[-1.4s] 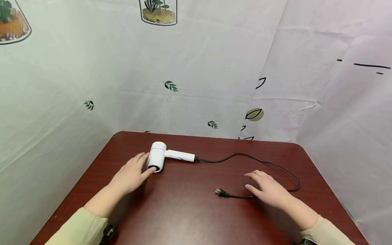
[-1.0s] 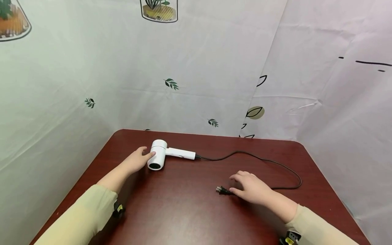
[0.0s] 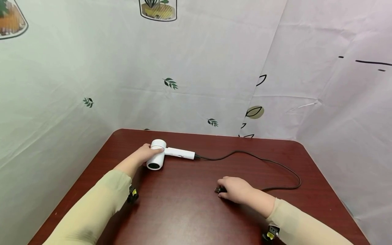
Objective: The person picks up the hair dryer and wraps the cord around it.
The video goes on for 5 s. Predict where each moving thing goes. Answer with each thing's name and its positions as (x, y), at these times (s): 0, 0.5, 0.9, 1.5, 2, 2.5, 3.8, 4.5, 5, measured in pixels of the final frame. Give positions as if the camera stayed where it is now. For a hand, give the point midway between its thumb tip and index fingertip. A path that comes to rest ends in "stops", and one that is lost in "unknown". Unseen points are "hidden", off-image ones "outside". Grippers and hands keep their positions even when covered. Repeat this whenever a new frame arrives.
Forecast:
white hair dryer with black cord: (164, 152) (164, 151) (163, 151) (164, 147) (167, 147) (174, 149) (183, 158) (185, 164) (186, 167)
left hand: (152, 149) (153, 152) (152, 153) (154, 149) (156, 149) (163, 152) (173, 160) (175, 165) (176, 168)
right hand: (218, 196) (217, 193) (214, 186) (212, 174) (209, 170) (203, 163) (193, 150) (199, 139) (204, 133)

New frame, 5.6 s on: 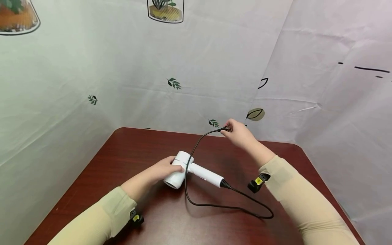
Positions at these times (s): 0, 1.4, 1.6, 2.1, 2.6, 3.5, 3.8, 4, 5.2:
white hair dryer with black cord: (189, 167) (185, 165) (185, 165) (186, 166) (185, 167) (178, 160) (176, 159) (176, 159) (168, 153)
left hand: (178, 167) (174, 165) (174, 165) (174, 166) (173, 167) (167, 163) (165, 162) (164, 162) (159, 157)
right hand: (220, 130) (243, 140) (244, 141) (247, 144) (253, 146) (264, 152) (270, 155) (273, 157) (289, 165)

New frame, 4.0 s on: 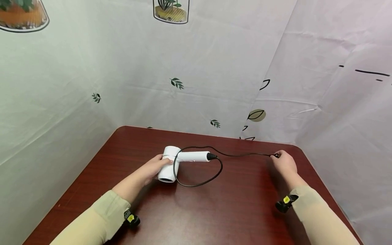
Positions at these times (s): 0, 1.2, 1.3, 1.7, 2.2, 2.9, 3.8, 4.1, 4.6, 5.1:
white hair dryer with black cord: (178, 158) (171, 152) (170, 152) (167, 150) (164, 147) (162, 146) (165, 146) (167, 145) (171, 147) (176, 150)
left hand: (167, 160) (161, 156) (161, 156) (158, 154) (153, 152) (149, 150) (152, 148) (155, 148) (159, 149) (164, 151)
right hand: (273, 158) (289, 165) (290, 167) (293, 170) (295, 173) (287, 169) (261, 165) (248, 164) (226, 162) (210, 158)

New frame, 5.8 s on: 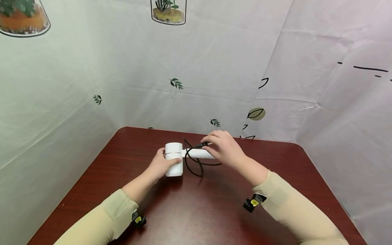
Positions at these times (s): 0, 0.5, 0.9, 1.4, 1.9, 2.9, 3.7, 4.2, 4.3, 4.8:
white hair dryer with black cord: (182, 154) (186, 161) (189, 165) (190, 169) (191, 171) (190, 181) (189, 182) (187, 184) stops
left hand: (170, 155) (176, 160) (179, 164) (180, 167) (180, 167) (182, 176) (181, 179) stops
right hand: (199, 147) (202, 139) (202, 136) (211, 129) (221, 127) (237, 127) (251, 134) (260, 138) (261, 139) (266, 143)

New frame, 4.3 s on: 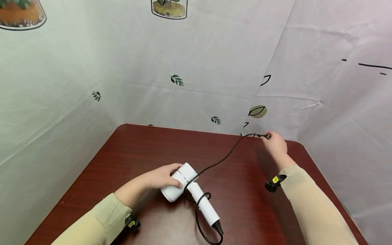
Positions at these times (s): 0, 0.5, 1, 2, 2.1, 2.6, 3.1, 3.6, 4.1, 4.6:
white hair dryer with black cord: (187, 182) (185, 182) (183, 176) (178, 164) (178, 162) (175, 156) stops
left hand: (180, 178) (178, 178) (175, 174) (167, 164) (166, 163) (164, 158) stops
right hand: (263, 137) (267, 141) (273, 146) (281, 152) (281, 153) (277, 154) (270, 155) (253, 160) (235, 168) (220, 170)

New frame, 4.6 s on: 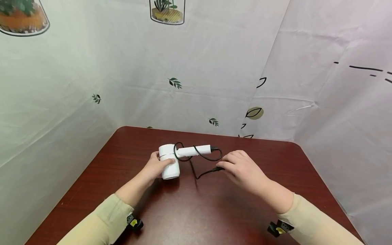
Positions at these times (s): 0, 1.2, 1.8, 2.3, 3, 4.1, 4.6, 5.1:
white hair dryer with black cord: (175, 154) (181, 164) (183, 169) (184, 173) (184, 176) (185, 179) (186, 184) (185, 184)
left hand: (163, 157) (169, 165) (171, 167) (173, 171) (174, 174) (176, 175) (176, 179) (175, 180)
right hand: (217, 169) (204, 150) (208, 132) (219, 126) (231, 125) (239, 126) (244, 126) (250, 130)

